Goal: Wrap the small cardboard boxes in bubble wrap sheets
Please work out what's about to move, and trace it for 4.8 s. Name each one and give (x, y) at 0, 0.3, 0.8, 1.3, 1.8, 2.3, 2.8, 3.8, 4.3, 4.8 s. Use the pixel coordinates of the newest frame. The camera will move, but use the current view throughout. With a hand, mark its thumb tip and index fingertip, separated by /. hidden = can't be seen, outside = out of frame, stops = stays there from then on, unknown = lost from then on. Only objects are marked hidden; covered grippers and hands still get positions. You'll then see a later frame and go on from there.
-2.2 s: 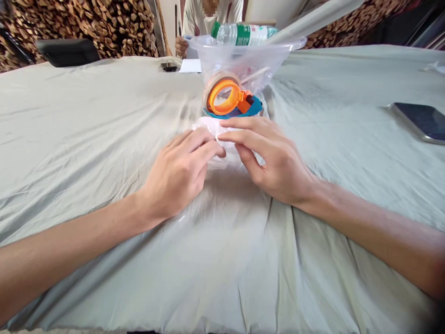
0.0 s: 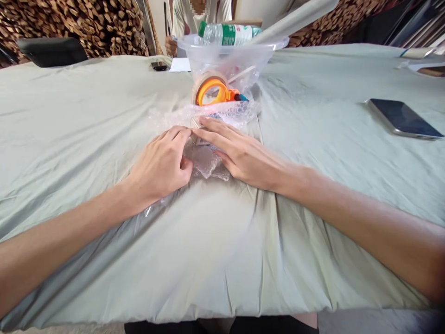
small white cardboard box with red logo: (200, 135) (204, 134) (216, 132) (221, 126) (226, 129) (265, 109) hidden hidden (274, 99) (210, 138)
clear bubble wrap sheet: (205, 141) (206, 146) (209, 152) (203, 139) (211, 145) (214, 144) (211, 147) (215, 151) (215, 150) (214, 154)
left hand: (178, 156)/(194, 135) (194, 150)/(196, 148) (182, 156)/(201, 139) (191, 159)/(198, 139) (200, 158)/(197, 136) (196, 160)/(194, 139) (197, 153)/(195, 129) (193, 154)/(193, 136) (193, 155)/(193, 138) unknown
right hand: (221, 149)/(188, 136) (215, 146)/(198, 126) (215, 141)/(212, 117) (219, 136)/(206, 108) (221, 130)/(217, 110) (258, 110)/(258, 93) (224, 146)/(202, 128) (230, 130)/(226, 117) (254, 104)/(269, 84) (212, 153)/(190, 124)

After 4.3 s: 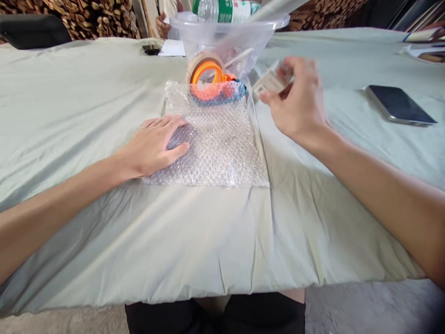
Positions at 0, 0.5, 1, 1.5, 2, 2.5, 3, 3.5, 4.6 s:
small white cardboard box with red logo: (272, 82) (205, 122) (209, 124) (209, 123) (209, 124) (210, 125) (210, 125) (210, 125) (207, 132)
clear bubble wrap sheet: (211, 138) (210, 142) (209, 146) (209, 144) (210, 143) (211, 144) (212, 145) (212, 145) (209, 149)
right hand: (252, 88)/(268, 66) (206, 139)/(183, 108) (207, 136)/(199, 105) (211, 139)/(203, 110) (208, 139)/(200, 109) (235, 132)/(237, 114) (234, 127)/(247, 100) (222, 113)/(227, 119) (212, 131)/(198, 126)

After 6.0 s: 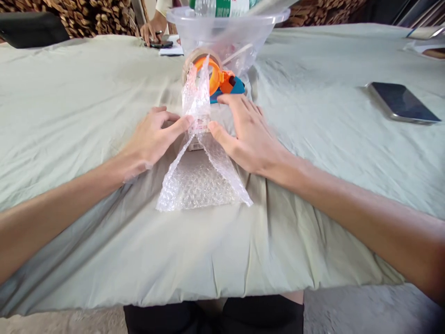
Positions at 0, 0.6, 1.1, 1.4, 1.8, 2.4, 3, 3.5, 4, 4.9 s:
clear bubble wrap sheet: (200, 153) (198, 150) (199, 150) (200, 153) (199, 161) (203, 163) (199, 146) (189, 144) (191, 121) (194, 113)
right hand: (208, 124)/(206, 115) (202, 130)/(198, 128) (204, 126)/(193, 116) (200, 128)/(204, 114) (202, 129)/(203, 125) (217, 140)/(192, 130) (205, 129)/(205, 129) (211, 147)/(193, 137) (194, 136)/(208, 140) (185, 117)/(206, 122)

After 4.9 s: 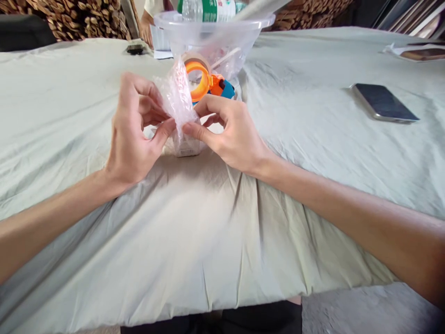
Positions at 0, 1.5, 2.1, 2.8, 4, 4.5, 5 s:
small white cardboard box with red logo: (186, 142) (196, 145) (189, 143) (187, 142) (188, 139) stops
clear bubble wrap sheet: (181, 116) (196, 115) (189, 130) (188, 131) stops
left hand: (188, 125)/(162, 103) (187, 145)/(200, 142) (162, 131)/(201, 108) (164, 127)/(194, 114) (167, 129)/(202, 118) (168, 122)/(200, 117) (168, 122)/(201, 115)
right hand: (172, 121)/(195, 126) (188, 122)/(202, 123) (173, 125)/(201, 127) (188, 110)/(204, 130) (163, 179)/(138, 183) (156, 186)/(135, 187) (155, 190)/(144, 192)

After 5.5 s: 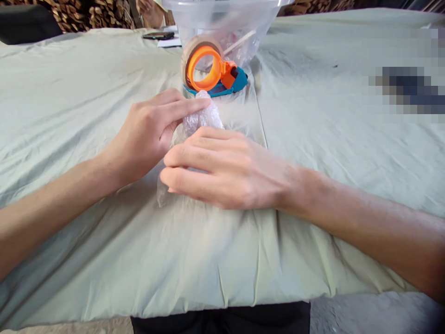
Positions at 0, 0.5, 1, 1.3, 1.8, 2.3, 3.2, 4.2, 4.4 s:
clear bubble wrap sheet: (204, 118) (200, 126) (200, 124) (199, 124) (202, 127) (203, 126) stops
strip of clear tape: (162, 192) (201, 87) (217, 91) (215, 88) (200, 94) (193, 100) (196, 101) (204, 109) (207, 108)
left hand: (181, 115)/(212, 105) (185, 114)/(212, 107) (179, 115)/(208, 106) (195, 123)/(210, 111) (196, 123)/(210, 112) (195, 125)/(203, 126) (195, 125)/(195, 134) stops
right hand: (176, 167)/(163, 180) (198, 81)/(227, 109) (214, 89)/(247, 90) (210, 91)/(233, 56) (197, 97)/(198, 67) (189, 94)/(195, 70) (179, 96)/(198, 82) (186, 117)/(193, 110) (189, 114)/(197, 110)

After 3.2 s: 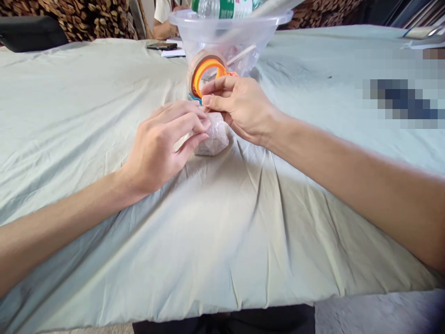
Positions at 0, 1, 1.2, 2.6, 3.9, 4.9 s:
small white cardboard box with red logo: (207, 140) (210, 140) (210, 141) (209, 141) (194, 126) (195, 128)
clear bubble wrap sheet: (211, 135) (212, 136) (212, 135) (210, 136) (194, 126) (195, 128)
strip of clear tape: (205, 109) (211, 117) (214, 116) hidden hidden hidden
left hand: (204, 132)/(204, 140) (203, 132)/(203, 140) (202, 133)/(205, 140) (206, 134)/(206, 132) (207, 140)/(205, 109) (193, 135)/(211, 119)
right hand: (190, 105)/(206, 92) (193, 124)/(199, 117) (196, 121)/(204, 117) (204, 92)/(219, 125) (208, 125)/(196, 121) (205, 115)/(193, 111)

